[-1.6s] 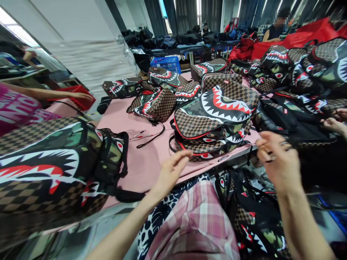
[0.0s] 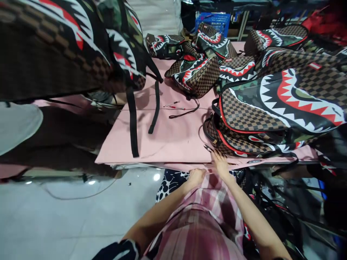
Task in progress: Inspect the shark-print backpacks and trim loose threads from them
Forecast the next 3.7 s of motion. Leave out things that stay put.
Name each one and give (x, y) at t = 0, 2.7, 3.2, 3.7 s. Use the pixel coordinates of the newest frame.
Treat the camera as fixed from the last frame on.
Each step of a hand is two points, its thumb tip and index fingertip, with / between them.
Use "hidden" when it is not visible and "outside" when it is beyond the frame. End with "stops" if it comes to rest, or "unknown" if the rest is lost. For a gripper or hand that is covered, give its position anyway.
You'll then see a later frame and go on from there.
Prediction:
white tissue: hidden (224, 167) (231, 168) (240, 170)
left hand: (205, 173)/(207, 172) (221, 172)/(221, 169) (226, 169)/(224, 164) unknown
right hand: (217, 162)/(213, 152) (224, 163)/(225, 163) unknown

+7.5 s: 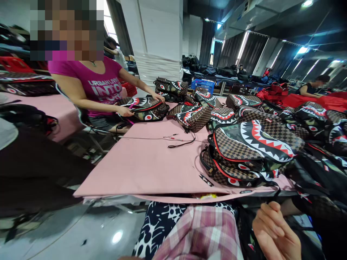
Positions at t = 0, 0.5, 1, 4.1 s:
white tissue: hidden hidden (234, 257) (209, 186)
right hand: (276, 214)/(278, 212) (273, 214)/(271, 207) (266, 211)/(258, 200) (209, 218)/(212, 193)

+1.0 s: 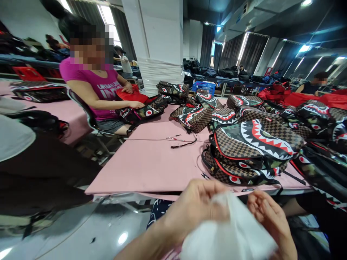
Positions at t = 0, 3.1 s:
white tissue: (228, 231) (207, 177)
left hand: (233, 225)/(228, 207) (213, 185)/(210, 174)
right hand: (260, 200)/(254, 191) (208, 203)/(210, 182)

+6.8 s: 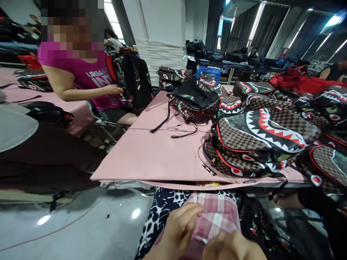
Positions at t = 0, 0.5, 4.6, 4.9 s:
left hand: (195, 221)/(205, 211) (206, 218)/(208, 205) (240, 223)/(244, 218) (201, 196)/(205, 195)

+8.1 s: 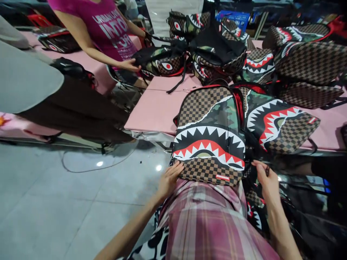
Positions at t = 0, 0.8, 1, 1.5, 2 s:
shark-print checkered backpack: (209, 136) (205, 138) (203, 138) (194, 143) (194, 147)
small black thread snips: (266, 170) (241, 164) (238, 166) (219, 142) (222, 140)
left hand: (176, 174)/(185, 168) (176, 168)/(173, 158) (180, 158)/(178, 155) (167, 155)/(166, 153) (201, 143)/(201, 136)
right hand: (257, 167)/(253, 162) (236, 163)/(235, 160) (233, 163)/(233, 160) (217, 143)/(214, 138) (219, 136)/(215, 135)

